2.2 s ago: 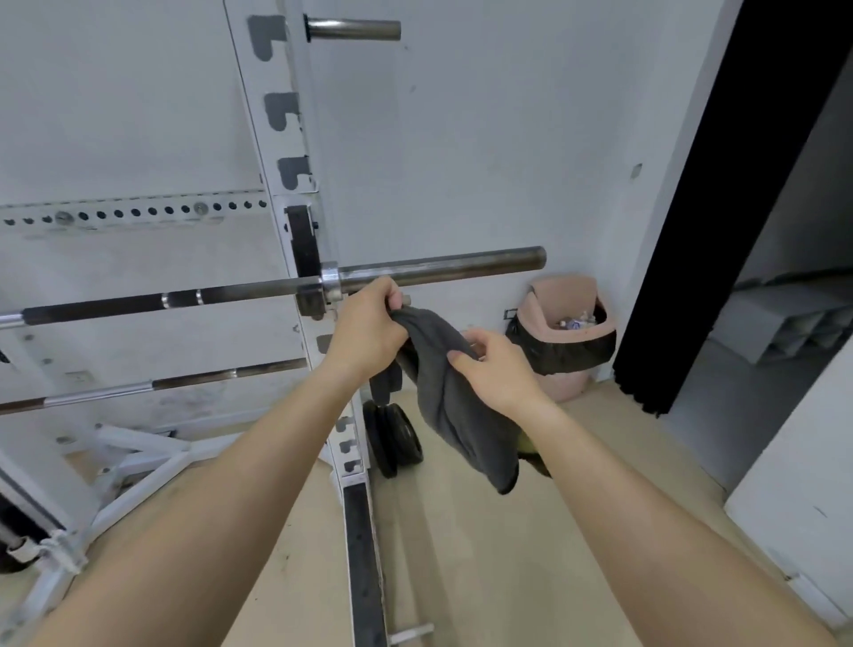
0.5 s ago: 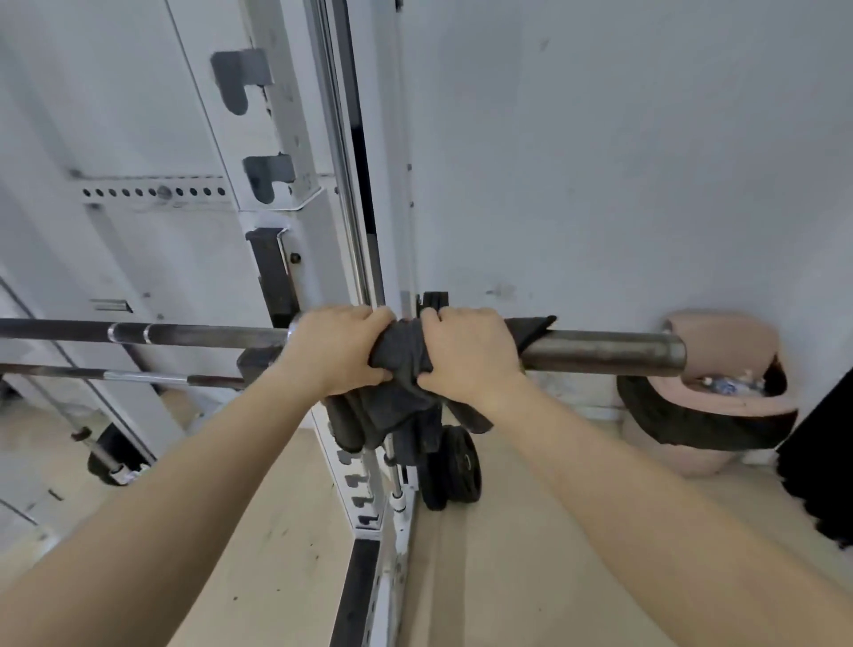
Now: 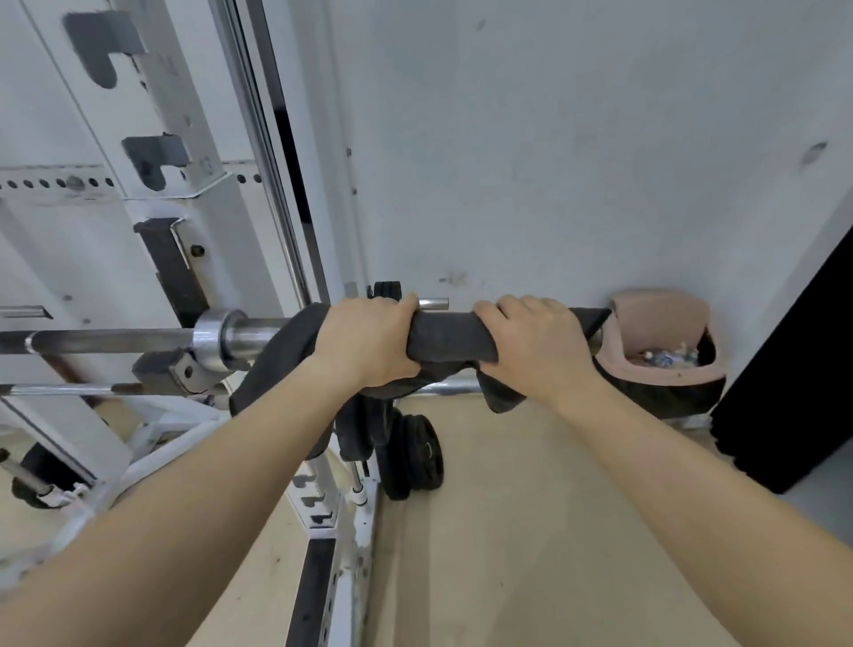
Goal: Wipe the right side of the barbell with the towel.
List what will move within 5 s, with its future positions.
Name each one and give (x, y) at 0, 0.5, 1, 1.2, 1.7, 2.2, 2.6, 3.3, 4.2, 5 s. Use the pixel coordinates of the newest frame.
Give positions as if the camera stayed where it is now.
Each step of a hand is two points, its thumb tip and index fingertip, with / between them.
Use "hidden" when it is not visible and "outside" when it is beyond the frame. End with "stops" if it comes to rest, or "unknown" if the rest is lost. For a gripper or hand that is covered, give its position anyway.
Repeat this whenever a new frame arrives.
gray and green towel: (443, 340) (418, 343) (316, 359) (310, 370) (307, 372) (307, 358) (312, 366) (434, 383) (529, 352) (538, 344)
left hand: (414, 354)/(406, 319) (370, 351)/(374, 322) (273, 338)/(278, 330) (282, 352)/(279, 327) (297, 357)/(283, 330) (297, 361)/(286, 337) (301, 352)/(286, 329) (469, 355)/(462, 330) (531, 342)/(513, 314) (527, 342)/(510, 318)
right hand: (484, 351)/(489, 317) (443, 356)/(455, 330) (325, 367)/(337, 339) (323, 364)/(338, 339) (316, 347)/(327, 336) (331, 343)/(332, 332) (323, 351)/(330, 329) (482, 344)/(501, 328) (582, 371)/(600, 318) (579, 371)/(592, 317)

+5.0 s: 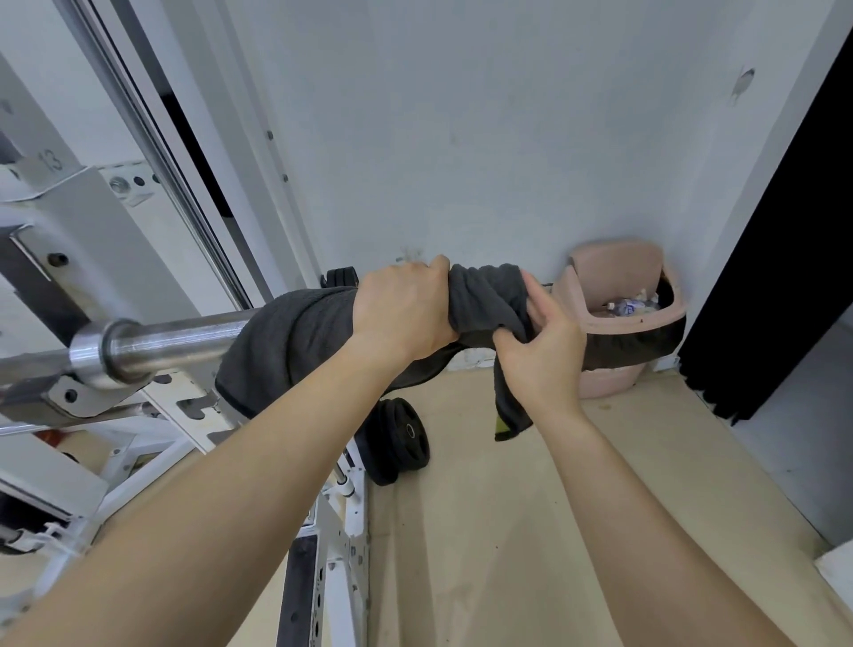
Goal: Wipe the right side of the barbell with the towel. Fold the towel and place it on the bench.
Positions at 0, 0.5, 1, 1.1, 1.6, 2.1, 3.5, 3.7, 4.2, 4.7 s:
gray and green towel: (460, 310) (422, 317) (322, 327) (336, 323) (430, 318) (357, 344) outside hidden hidden hidden
left hand: (452, 309)/(428, 286) (410, 319)/(396, 293) (323, 345)/(297, 312) (328, 344)/(307, 311) (431, 325)/(427, 276) (312, 301)/(308, 297) outside unknown
right hand: (502, 332)/(510, 273) (472, 315)/(469, 275) (333, 327)/(334, 304) (348, 330)/(351, 298) (443, 323)/(456, 283) (399, 380)/(397, 303) unknown

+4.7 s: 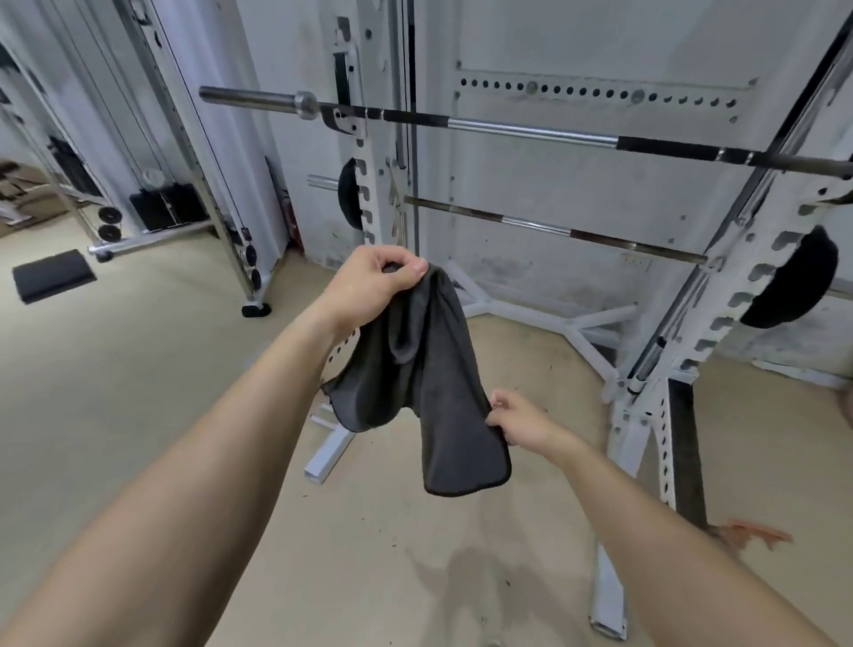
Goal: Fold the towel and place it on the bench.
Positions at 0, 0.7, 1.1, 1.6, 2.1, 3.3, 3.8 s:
gray and green towel: (426, 374) (356, 312) (313, 271) (197, 262) (162, 231) (158, 202) (164, 213)
left hand: (424, 262)/(425, 282) (301, 254)/(299, 254) (300, 243)/(301, 240) (201, 222)/(197, 225) (150, 258)/(149, 267) (162, 184)/(165, 180) (160, 209)/(176, 202)
right hand: (491, 420)/(495, 418) (381, 274)/(378, 272) (316, 247)/(317, 239) (195, 230)/(200, 212) (168, 173)/(152, 162) (172, 188)/(171, 183) (175, 195)/(174, 188)

